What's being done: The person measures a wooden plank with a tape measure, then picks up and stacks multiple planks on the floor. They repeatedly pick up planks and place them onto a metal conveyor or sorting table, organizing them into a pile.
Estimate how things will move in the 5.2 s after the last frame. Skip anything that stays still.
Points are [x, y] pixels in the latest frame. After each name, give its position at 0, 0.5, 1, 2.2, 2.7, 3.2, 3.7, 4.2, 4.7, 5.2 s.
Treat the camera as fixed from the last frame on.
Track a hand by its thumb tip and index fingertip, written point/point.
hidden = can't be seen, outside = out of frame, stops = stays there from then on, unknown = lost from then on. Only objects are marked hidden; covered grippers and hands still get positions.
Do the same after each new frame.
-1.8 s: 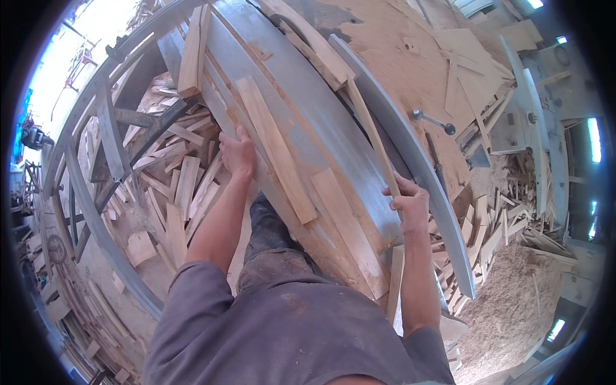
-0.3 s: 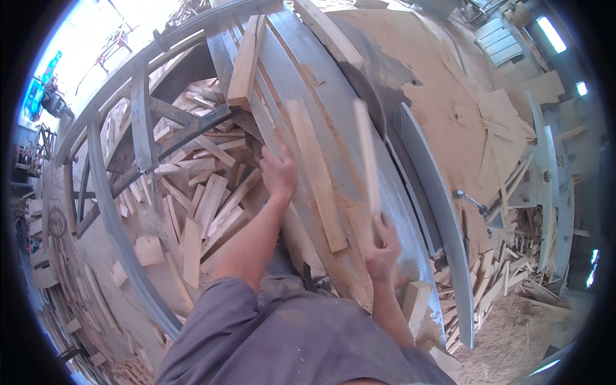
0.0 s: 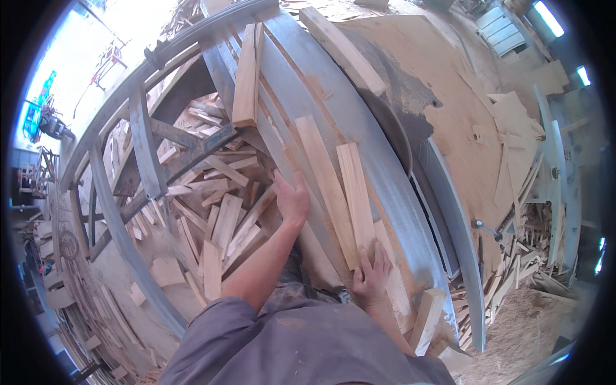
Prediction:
thin wooden push stick: [357, 200] [344, 183] [342, 181] [343, 189] stops
thick knotty wooden block: [343, 50] [343, 50] [343, 50] [297, 187] [392, 331] [415, 333] [429, 316] [451, 259] [446, 231] [443, 227]
left hand: [297, 176]/[275, 172] [316, 52]/[327, 30] [323, 42]/[337, 35] [279, 173]/[297, 174] [377, 293]/[392, 279] [391, 295]/[412, 278] [402, 274]/[426, 263] [453, 260]/[448, 251] [444, 241]/[445, 239] [445, 242]/[450, 236]
right hand: [358, 270]/[362, 251] [350, 256]/[354, 237] [347, 256]/[353, 237] [344, 271]/[363, 249] [366, 365]/[404, 349] [393, 360]/[441, 334] [424, 354]/[472, 327] [463, 309]/[466, 297] [454, 281]/[454, 276] [449, 277]/[449, 273]

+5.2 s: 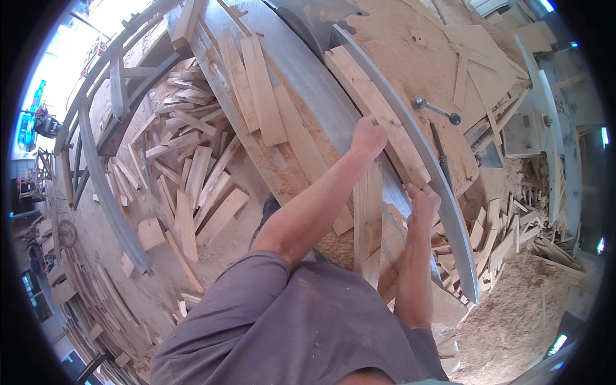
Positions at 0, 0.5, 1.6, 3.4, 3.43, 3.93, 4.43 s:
thin wooden push stick: [262, 90] [262, 90] [290, 90] [412, 191] [413, 191] [408, 172] [397, 152]
thick knotty wooden block: [379, 114] [372, 99] [375, 103] [353, 72] [354, 72] [344, 62] [332, 50]
left hand: [385, 130]/[392, 125] [377, 125]/[380, 110] [302, 115]/[305, 113] [381, 122]/[374, 110] [380, 120]/[373, 109] [390, 128]/[376, 117] [275, 130]/[251, 117]
right hand: [409, 186]/[410, 184] [403, 169]/[407, 175] [357, 187]/[376, 161] [418, 259]/[425, 239] [417, 258]/[425, 239] [415, 238]/[419, 221] [408, 217]/[413, 199]

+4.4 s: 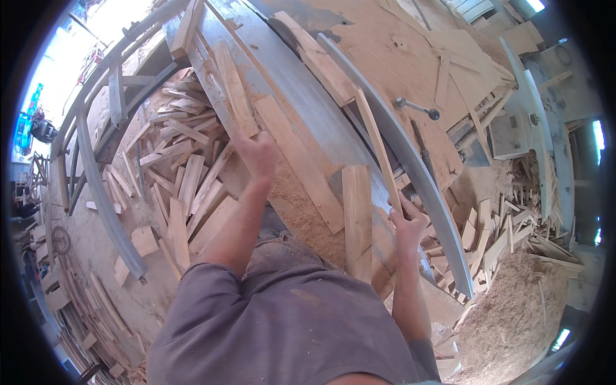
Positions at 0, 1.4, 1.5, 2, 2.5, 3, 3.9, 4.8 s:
thin wooden push stick: [379, 149] [363, 127] [362, 125] [351, 110] [346, 90] [312, 99] [266, 105] [275, 105]
thick knotty wooden block: [318, 58] [307, 41] [306, 39] [298, 30] [289, 19] [289, 19] [293, 31] [201, 13]
left hand: [264, 133]/[242, 121] [252, 136]/[234, 143] [253, 136]/[234, 144] [255, 137]/[236, 143] [256, 130]/[238, 138] [252, 142]/[233, 140] [264, 12]/[281, 2] [199, 30]/[199, 35]
right hand: [394, 212]/[398, 195] [379, 183]/[385, 166] [379, 180]/[384, 163] [367, 159]/[372, 143] [358, 118]/[361, 103] [312, 170]/[317, 152] [268, 160]/[272, 143] [276, 163]/[280, 141]

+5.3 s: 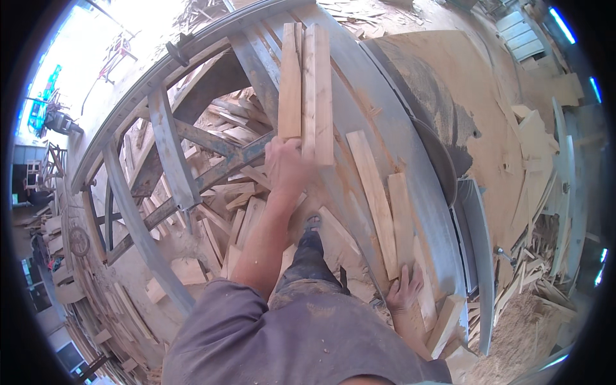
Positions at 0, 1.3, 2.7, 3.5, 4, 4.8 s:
thin wooden push stick: [401, 223] [454, 363] [461, 344] [457, 325] [458, 320] [459, 309]
thick knotty wooden block: [318, 93] [342, 134] stops
thick pale wooden block: [445, 325] [431, 333] [465, 260] [477, 277] [478, 271] [477, 255]
left hand: [307, 148]/[296, 143] [432, 336]/[426, 325] [466, 271]/[455, 258] [467, 277]/[459, 259] [468, 271]/[458, 252] [467, 262]/[459, 243]
right hand: [397, 282]/[405, 268] [422, 383]/[434, 377] [440, 383]/[450, 370] [452, 364]/[456, 351] [452, 360]/[457, 346] [454, 350]/[460, 336]

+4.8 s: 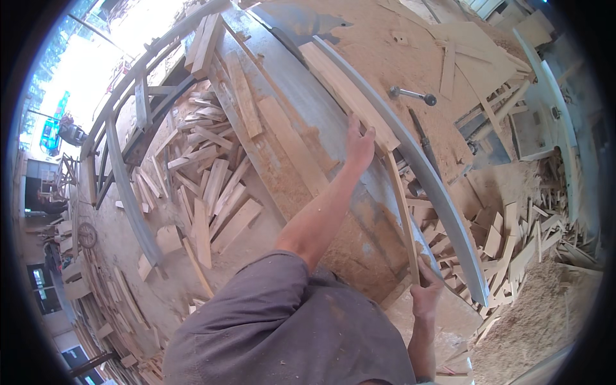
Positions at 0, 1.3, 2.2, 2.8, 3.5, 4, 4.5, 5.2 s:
thin wooden push stick: [404, 214] [374, 167] [359, 138] [359, 128] [337, 98] [313, 65] [328, 108] [303, 129]
thick pale wooden block: [350, 94] [327, 69] [315, 56] [310, 52] [297, 40] [272, 22] stops
thin wooden offcut strip: hidden [307, 75] [299, 64] [295, 60] [280, 47] [286, 46] stops
left hand: [372, 129]/[355, 113] [397, 194]/[387, 183] [383, 164]/[378, 157] [385, 150]/[370, 144] [367, 118]/[359, 117] [355, 98]/[354, 103] [245, 182]/[246, 174] [209, 193]/[210, 183]
right hand: [412, 283]/[418, 258] [392, 247]/[396, 216] [384, 215]/[385, 183] [386, 203]/[386, 173] [369, 165]/[369, 137] [358, 114]/[355, 91] [343, 184]/[350, 157] [335, 119]/[342, 115]

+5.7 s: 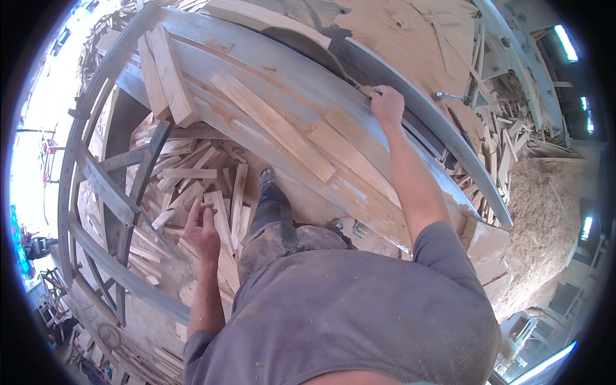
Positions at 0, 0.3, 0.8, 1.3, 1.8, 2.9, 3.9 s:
thin wooden push stick: [364, 146] [364, 146] [364, 146] [364, 146] [364, 146] [373, 154] [436, 178]
thick pale wooden block: [269, 21] [269, 21] [269, 21] [274, 24] [213, 7] [289, 179] [349, 166]
thin wooden offcut strip: [367, 90] [412, 81] [538, 132] hidden hidden hidden hidden
left hand: [208, 209]/[202, 197] [172, 163]/[168, 152] [200, 39]/[196, 20] [224, 18]/[239, 1] [181, 26]/[185, 13] [278, 213]/[298, 203] [359, 202]/[367, 188]
right hand: [377, 92]/[376, 87] [470, 87]/[471, 84] [454, 176]/[459, 172] [406, 235]/[416, 223] [400, 218]/[409, 198] [403, 203]/[408, 182] [444, 236]/[442, 204]

